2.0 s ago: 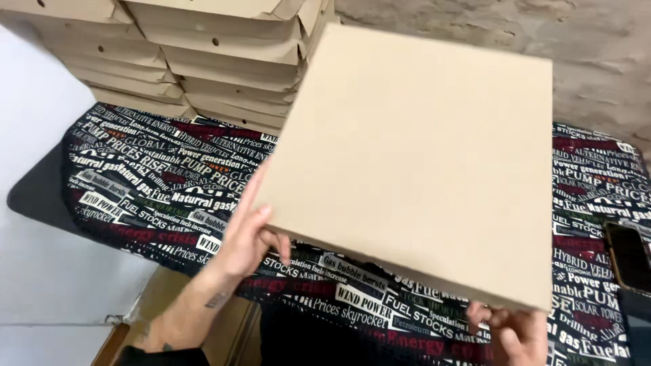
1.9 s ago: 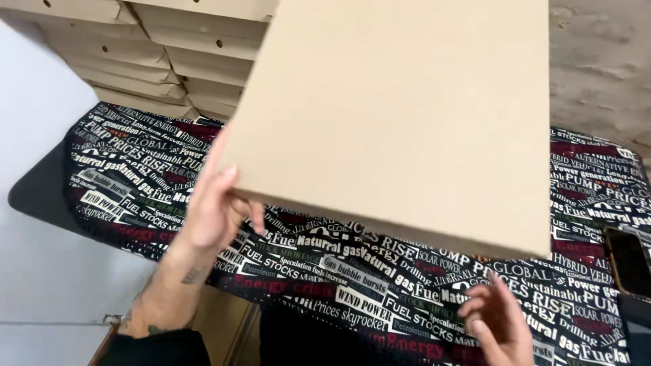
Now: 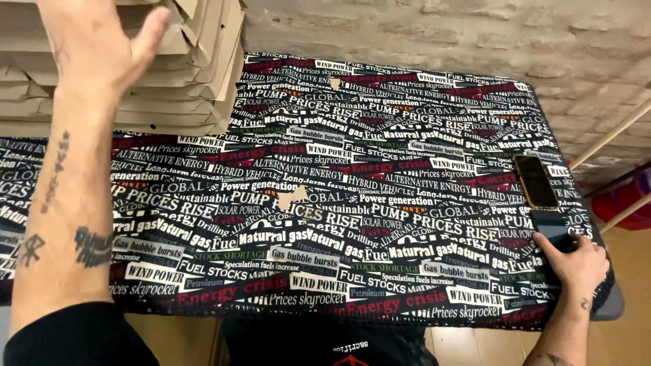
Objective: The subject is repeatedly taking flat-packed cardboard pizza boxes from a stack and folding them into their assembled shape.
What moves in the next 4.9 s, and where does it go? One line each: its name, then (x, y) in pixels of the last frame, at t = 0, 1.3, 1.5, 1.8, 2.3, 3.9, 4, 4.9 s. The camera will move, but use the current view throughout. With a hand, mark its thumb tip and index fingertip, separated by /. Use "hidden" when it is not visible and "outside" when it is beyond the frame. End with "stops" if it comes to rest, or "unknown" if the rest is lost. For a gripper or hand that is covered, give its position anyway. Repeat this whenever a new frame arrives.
cardboard pizza box lid: hidden hidden hidden hidden hidden outside (242, 4) (360, 237)
left hand: outside (287, 248)/(314, 196) (227, 223)/(285, 190) (245, 225)/(296, 197) (271, 253)/(259, 221) outside (233, 42)/(241, 33) (275, 308)/(298, 262)
right hand: (537, 235)/(574, 240) (382, 239)/(400, 197) (483, 235)/(432, 204) (470, 235)/(430, 204) (425, 254)/(435, 225) (429, 256)/(438, 228) (428, 254)/(437, 228) (445, 243)/(433, 238)

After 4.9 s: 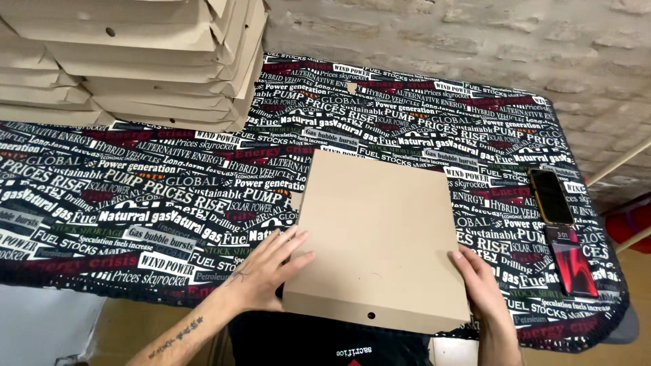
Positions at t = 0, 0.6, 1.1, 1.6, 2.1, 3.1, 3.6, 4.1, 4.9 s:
cardboard pizza box lid: (376, 239) (376, 238) (377, 230) (388, 222) outside (472, 128) stops
cardboard pizza box base: hidden hidden hidden hidden (380, 241) (354, 207) (346, 209) (352, 233) (352, 230)
left hand: (286, 305)/(313, 260) (272, 281)/(299, 257) (267, 289)/(298, 252) (296, 284)/(303, 251) (305, 294)/(314, 281) (288, 263)/(283, 261) (278, 271)/(269, 259) (303, 168)/(301, 153) (300, 158)/(302, 151)
right hand: (460, 251)/(447, 246) (452, 253)/(443, 241) (447, 255)/(441, 241) (457, 258)/(451, 233) (583, 172)/(627, 161) (412, 190)/(415, 166) (351, 281)/(339, 273) (407, 201)/(405, 186) (438, 174)/(432, 167)

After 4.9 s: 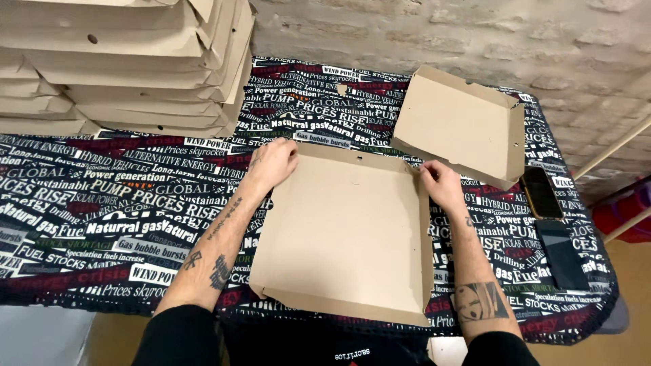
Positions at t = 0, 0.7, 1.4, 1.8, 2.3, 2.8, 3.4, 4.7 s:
cardboard pizza box lid: (461, 126) (461, 126) (461, 126) (461, 123) (489, 125) (376, 196) (328, 212) (321, 235)
cardboard pizza box base: (344, 232) (335, 214) (325, 202) (326, 209) (341, 151) (341, 102) stops
left hand: (289, 161)/(291, 153) (277, 149)/(280, 145) (285, 218)/(273, 181) (309, 279)/(301, 230) (329, 212)/(324, 166) (300, 134)/(300, 122) (279, 287)/(276, 285) (263, 272)/(257, 252)
right hand: (428, 173)/(422, 166) (434, 175)/(440, 167) (392, 204)/(397, 179) (452, 171)/(455, 154) (502, 153)/(499, 163) (390, 257)/(386, 252) (357, 278)/(349, 270) (426, 292)/(416, 275)

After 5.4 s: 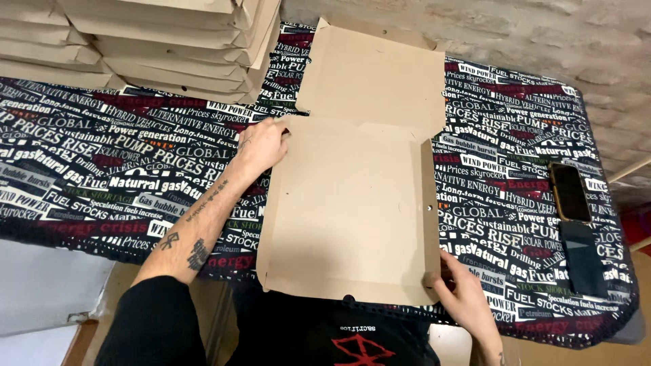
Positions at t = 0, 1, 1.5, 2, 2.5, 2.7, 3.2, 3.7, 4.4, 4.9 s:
cardboard pizza box lid: (351, 211) (382, 84) stops
cardboard pizza box lid: hidden hidden hidden outside (364, 99) (389, 175) (370, 218) (366, 223) (362, 208) (456, 178)
left hand: (284, 137)/(286, 130) (260, 152)/(261, 135) (210, 15)/outside outside (324, 206)/(329, 201) (318, 265)/(327, 265) (266, 260)/(288, 221) (271, 242)/(281, 218) (281, 252)/(285, 211) (309, 218)/(317, 187)
right hand: (431, 276)/(429, 251) (457, 136)/(462, 124) (438, 149)/(453, 134) (437, 148)/(449, 136) (463, 163)/(464, 155) (476, 193)/(463, 189) (461, 244)/(459, 225) (442, 248)/(445, 227) (449, 256)/(444, 240) (517, 292)/(508, 242)

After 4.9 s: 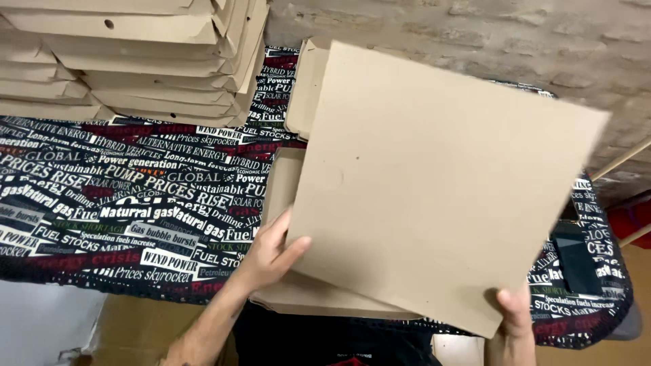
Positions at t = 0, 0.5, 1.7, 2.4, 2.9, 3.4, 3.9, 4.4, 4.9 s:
cardboard pizza box lid: (437, 188) (567, 78) (486, 125) stops
cardboard pizza box base: (285, 198) (342, 234) (343, 237) (345, 239) (344, 236) (342, 234) (344, 234) (341, 233) (341, 239)
left hand: (299, 236)/(305, 203) (283, 165)/(276, 155) (279, 178)/(279, 167) (284, 174)/(278, 147) (272, 305)/(263, 298) (254, 308)/(262, 301) (264, 304)/(260, 306) (261, 306)/(268, 296) (251, 282)/(255, 282)
right hand: (508, 295)/(496, 246) (547, 172)/(572, 165) (447, 165)/(454, 150) (398, 173)/(393, 168) (399, 168)/(393, 167) (399, 169)/(393, 167) (400, 169)/(394, 167) (403, 170)/(397, 165) (462, 162)/(468, 156)

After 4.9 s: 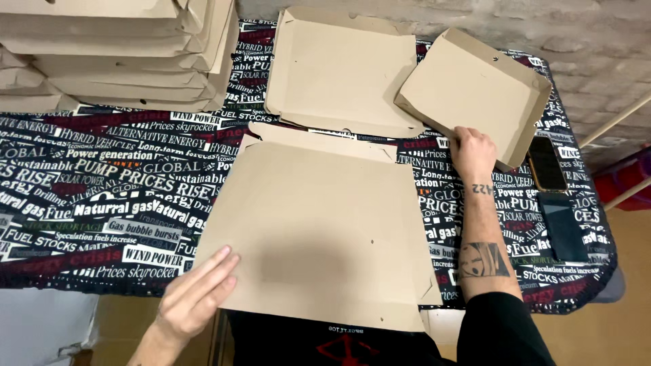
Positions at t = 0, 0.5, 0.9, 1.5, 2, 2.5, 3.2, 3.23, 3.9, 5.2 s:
cardboard pizza box lid: (475, 96) (509, 93) (513, 93) (513, 93) (516, 91) (519, 90) (424, 101) (414, 111) (324, 194) (316, 215)
cardboard pizza box base: (320, 229) (311, 131) (328, 75) (318, 137) (283, 120) (344, 70) (320, 67) stops
left hand: (231, 277)/(235, 277) (254, 166)/(262, 156) (227, 102)/(229, 105) (199, 130)/(205, 130) (153, 107)/(156, 115) (232, 83)/(233, 89) (315, 135)/(314, 102) (316, 143)/(320, 101) (252, 256)/(257, 265) (250, 288)/(241, 263)
right hand: (449, 136)/(455, 129) (495, 123)/(492, 117) (503, 121)/(503, 115) (504, 118)/(503, 115) (506, 120)/(505, 116) (509, 119)/(509, 115) (439, 147)/(432, 143) (424, 156)/(417, 152) (338, 268)/(332, 263) (380, 132)/(382, 135)

